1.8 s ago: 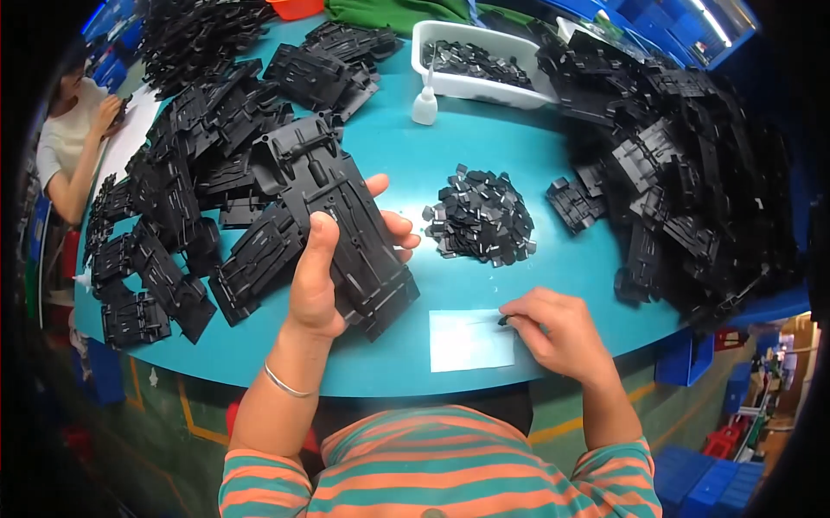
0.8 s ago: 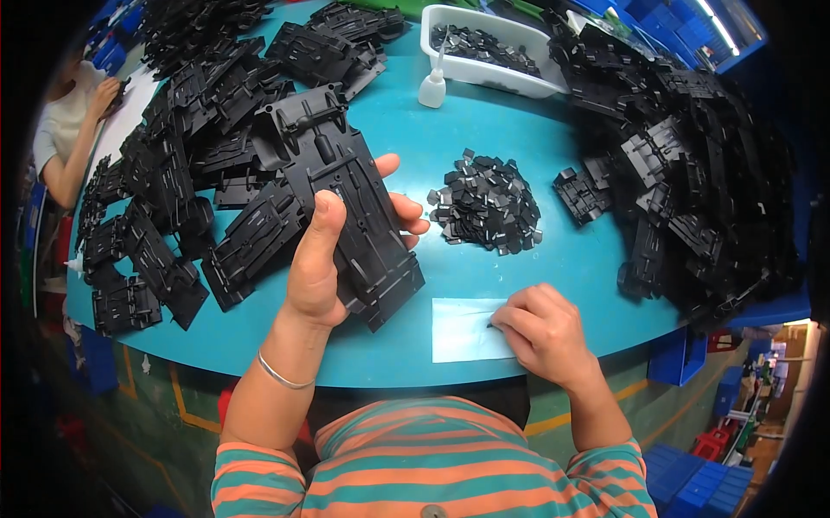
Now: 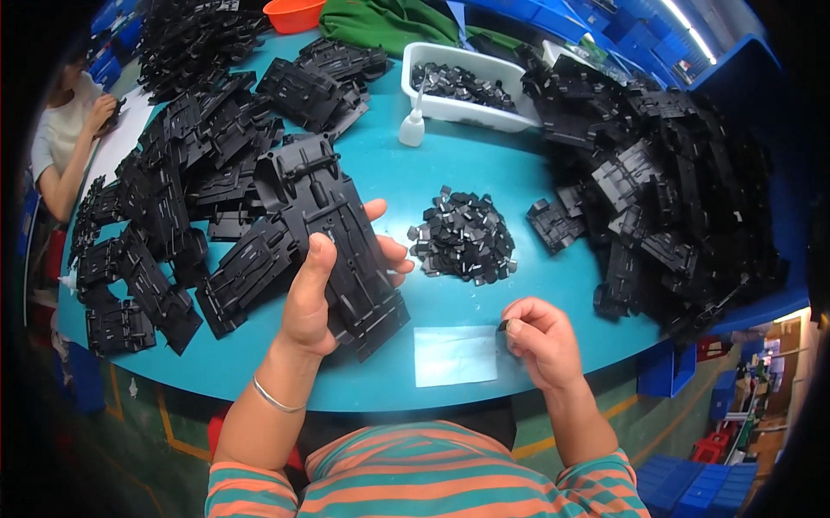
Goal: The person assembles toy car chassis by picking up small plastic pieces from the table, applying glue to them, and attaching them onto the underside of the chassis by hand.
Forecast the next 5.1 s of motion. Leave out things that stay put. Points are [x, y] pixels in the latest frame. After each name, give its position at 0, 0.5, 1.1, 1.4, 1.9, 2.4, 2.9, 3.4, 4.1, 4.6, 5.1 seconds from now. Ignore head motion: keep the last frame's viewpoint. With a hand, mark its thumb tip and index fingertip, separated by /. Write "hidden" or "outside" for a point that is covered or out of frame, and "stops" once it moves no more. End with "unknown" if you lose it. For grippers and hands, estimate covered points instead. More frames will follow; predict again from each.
black toy car chassis: [333, 243] [341, 243] [339, 248] [339, 248] [343, 249] [341, 248] [350, 250] [312, 221] [130, 210] stops
black toy car chassis: hidden hidden hidden hidden hidden hidden hidden hidden hidden [553, 76] [572, 90]
small black plastic piece: [503, 325] [496, 332] [419, 328] [417, 325] [418, 325] [411, 325] [418, 322] hidden hidden hidden hidden
left hand: [309, 230]/[379, 208] [310, 223]/[386, 205] [301, 248]/[394, 215] [305, 257]/[396, 217] [321, 276]/[402, 222] [325, 282]/[403, 225] [353, 313]/[417, 232] [309, 227]/[324, 183] [142, 254]/[118, 202] [302, 233]/[302, 180] [415, 173]/[411, 130]
right hand: [509, 324]/[507, 322] [507, 329]/[506, 329] [442, 332]/[432, 327] [442, 330]/[430, 325] [443, 331]/[431, 324] [437, 333]/[425, 326] [438, 332]/[426, 323] [533, 275]/[531, 259] [525, 104]/[538, 65] [556, 100]/[562, 87] [550, 99]/[582, 91]

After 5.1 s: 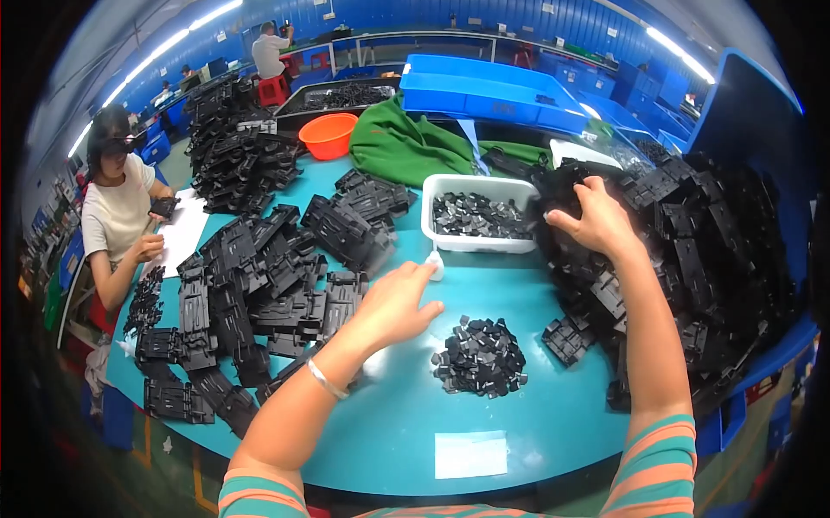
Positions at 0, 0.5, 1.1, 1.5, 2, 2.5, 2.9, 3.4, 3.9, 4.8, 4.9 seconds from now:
black toy car chassis: [571, 201] [504, 214] [389, 334] [383, 343] [377, 338] [384, 336] [389, 337] [442, 354] [487, 415] [402, 353] [404, 357]
small black plastic piece: hidden hidden hidden hidden [497, 354] [493, 369] [484, 386] [490, 334] [491, 375] [490, 440] [492, 444]
left hand: [437, 306]/[433, 267] [484, 333]/[479, 281] [405, 416]/[409, 318] [379, 360]/[417, 322] [344, 333]/[405, 311] [343, 333]/[411, 310] [349, 332]/[415, 308] [408, 410]/[472, 359] [432, 384]/[513, 400] [369, 365]/[434, 333] [371, 370]/[436, 339]
right hand: [551, 217]/[581, 197] [603, 296]/[586, 251] [420, 438]/[425, 403] [454, 432]/[439, 399] [503, 358]/[503, 350] [503, 366]/[495, 368] [493, 373]/[488, 379] [491, 345]/[484, 351] [521, 314]/[520, 324] [503, 444]/[500, 439] [504, 449]/[501, 443]

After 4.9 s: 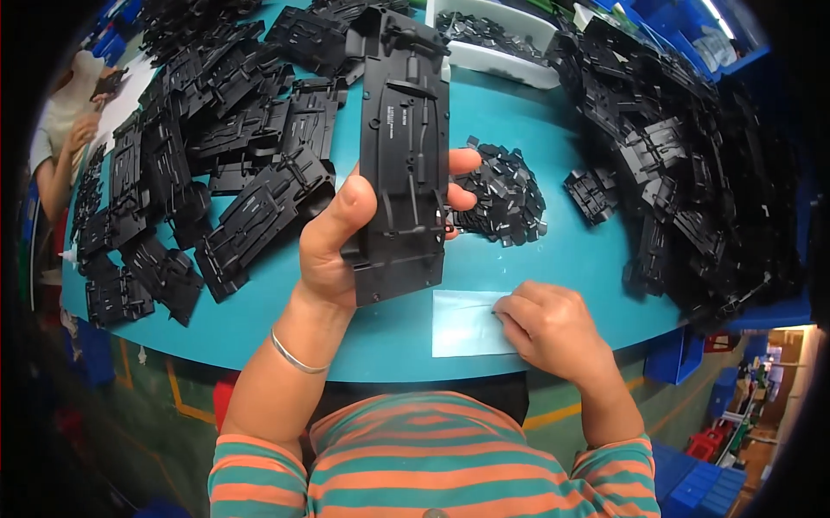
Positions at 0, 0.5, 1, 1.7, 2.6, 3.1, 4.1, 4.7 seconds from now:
black toy car chassis: [401, 155] [399, 153] [398, 154] [393, 150] [412, 158] [424, 163] [387, 149] [414, 147]
small black plastic piece: [495, 311] [489, 317] [516, 294] [512, 300] [423, 307] [420, 304] hidden hidden
small black plastic piece: hidden hidden hidden hidden hidden hidden [507, 172] [547, 214]
left hand: [347, 167]/[449, 139] [350, 173]/[440, 132] [358, 164]/[432, 130] [343, 147]/[445, 146] unknown
right hand: [510, 319]/[507, 311] [509, 317]/[503, 309] [522, 294]/[525, 294] [527, 301]/[527, 299] [442, 304]/[430, 299] [441, 304]/[429, 296] [515, 179]/[516, 171] [559, 221]/[554, 215]

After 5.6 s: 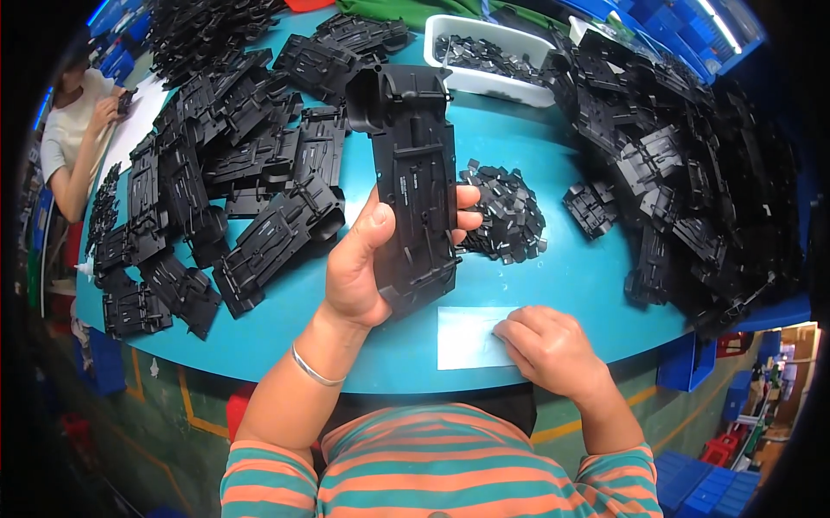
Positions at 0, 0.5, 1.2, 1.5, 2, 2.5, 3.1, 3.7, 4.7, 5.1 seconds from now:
black toy car chassis: [412, 188] [411, 185] [403, 193] [405, 192] [408, 195] [412, 196] [421, 200] [368, 174] [158, 214] [158, 214]
black toy car chassis: hidden hidden hidden hidden hidden hidden hidden hidden [583, 64] [599, 100]
small black plastic piece: [495, 333] [504, 329] [535, 294] [521, 315] [468, 286] [467, 287] [463, 284] hidden hidden hidden
left hand: [387, 201]/[439, 169] [372, 188]/[444, 169] [361, 187]/[445, 181] [356, 186]/[451, 182] [347, 195]/[458, 186] [354, 202]/[463, 189] [375, 219]/[465, 193] [368, 190]/[391, 151] [163, 214]/[141, 171] [270, 221]/[264, 170]
right hand: [514, 340]/[509, 332] [520, 327]/[517, 323] [544, 292]/[541, 294] [523, 314]/[527, 308] [489, 295]/[484, 290] [486, 295]/[481, 290] [481, 298]/[473, 285] [537, 282]/[540, 275] [584, 84]/[594, 76] [626, 103]/[627, 100]

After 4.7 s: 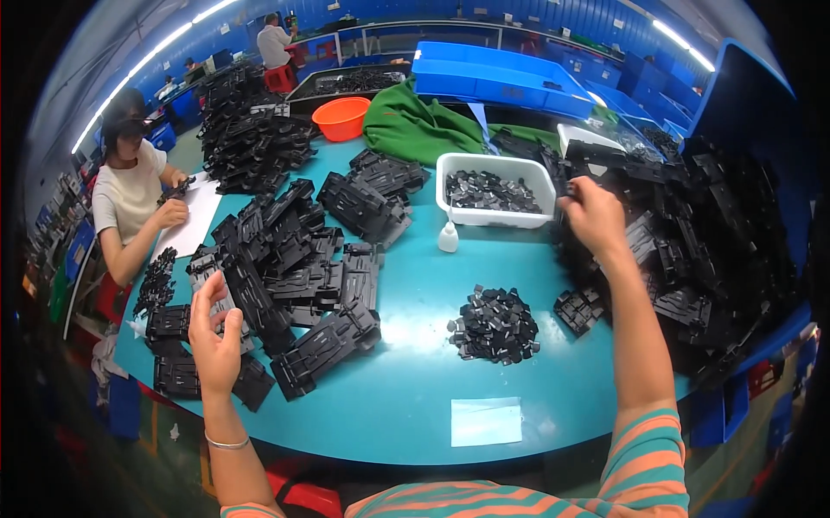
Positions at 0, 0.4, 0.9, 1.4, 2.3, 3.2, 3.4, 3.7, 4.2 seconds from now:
black toy car chassis: [563, 184] [579, 213] [552, 253] [387, 301] [393, 301] [403, 307] [405, 308] [405, 307] hidden
small black plastic piece: hidden hidden hidden hidden [514, 393] [499, 418] [501, 420] [505, 418] [536, 389]
left hand: [236, 309]/[218, 271] [327, 331]/[323, 293] [402, 332]/[422, 313] [383, 341]/[440, 313] [362, 301]/[432, 294] [372, 305]/[440, 301] [373, 305]/[443, 305] [374, 306]/[439, 297] unknown
right hand: [565, 202]/[573, 192] [601, 209]/[603, 205] [620, 225]/[612, 227] [508, 313]/[503, 298] [521, 393]/[521, 389] [513, 419]/[508, 415] [514, 417]/[509, 414] [519, 415]/[514, 412] [541, 385]/[538, 389]

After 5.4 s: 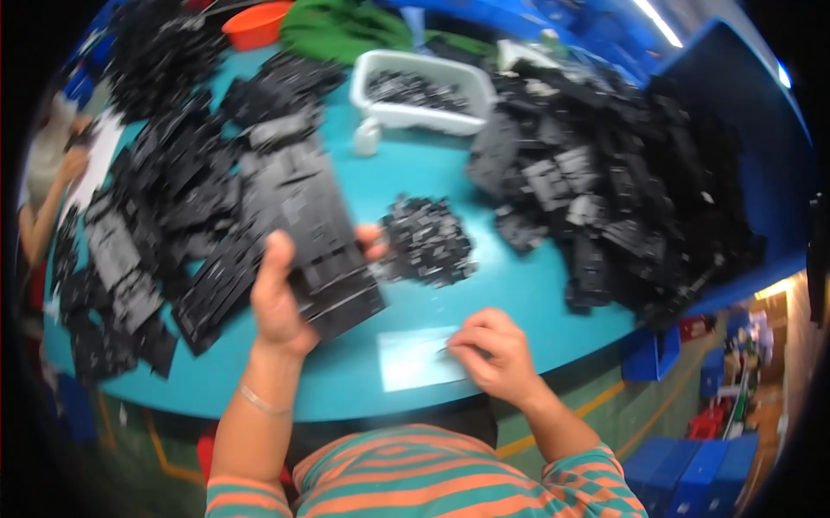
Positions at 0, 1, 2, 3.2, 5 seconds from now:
black toy car chassis: [309, 227] [321, 228] [358, 233] [339, 229] [329, 223]
small black plastic piece: [447, 346] [492, 306] [373, 348] [372, 330] hidden
left hand: [264, 229]/[360, 222] [278, 229]/[360, 221] [347, 259]/[393, 235] [336, 266]/[381, 230] [311, 241]/[377, 226]
right hand: [457, 347]/[455, 345] [495, 309]/[491, 309] [391, 348]/[379, 346] [403, 334]/[392, 321] [451, 343]/[447, 340]

